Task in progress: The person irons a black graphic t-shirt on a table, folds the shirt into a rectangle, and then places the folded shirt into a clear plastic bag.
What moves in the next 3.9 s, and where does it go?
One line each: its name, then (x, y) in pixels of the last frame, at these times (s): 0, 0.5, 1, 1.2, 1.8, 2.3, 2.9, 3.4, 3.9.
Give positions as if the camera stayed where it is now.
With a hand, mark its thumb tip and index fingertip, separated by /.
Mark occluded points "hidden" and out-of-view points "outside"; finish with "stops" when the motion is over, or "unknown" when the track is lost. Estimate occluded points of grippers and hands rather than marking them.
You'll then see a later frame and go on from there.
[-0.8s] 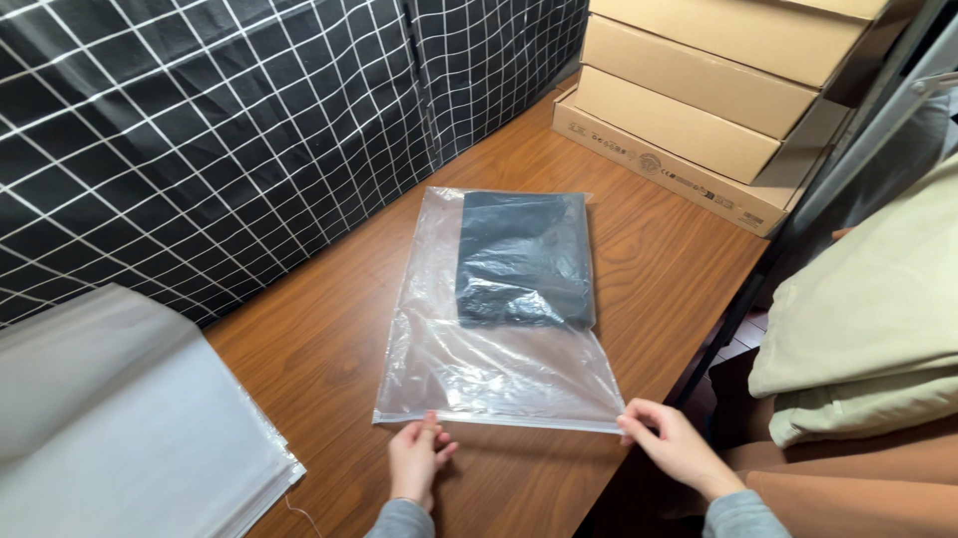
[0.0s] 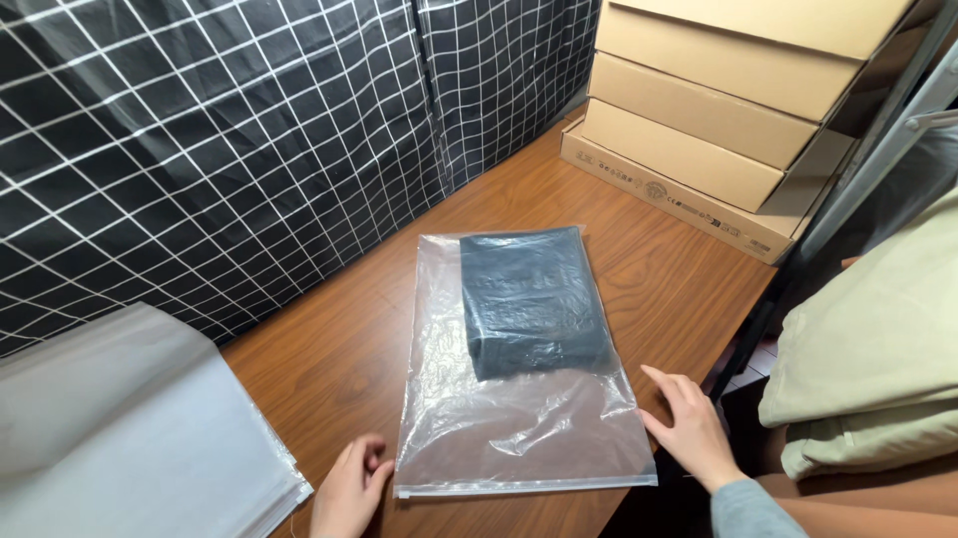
clear plastic zip bag with folded black t-shirt: (516, 356) (523, 362) (514, 427) (510, 426) (512, 419) (511, 419) (512, 423) (523, 417) (362, 498)
left hand: (390, 465)/(386, 448) (422, 443)/(435, 421) (431, 488)/(420, 527) (424, 486)/(409, 512) (509, 449)/(490, 402) (508, 450)/(488, 405) (405, 483)/(375, 458) (425, 449)/(427, 448) outside
right hand: (641, 412)/(647, 367) (623, 419)/(608, 395) (629, 422)/(658, 460) (615, 414)/(639, 400) (525, 410)/(521, 370) (523, 410)/(517, 369) (606, 386)/(619, 358) (608, 389)/(608, 386) (453, 441)/(456, 434)

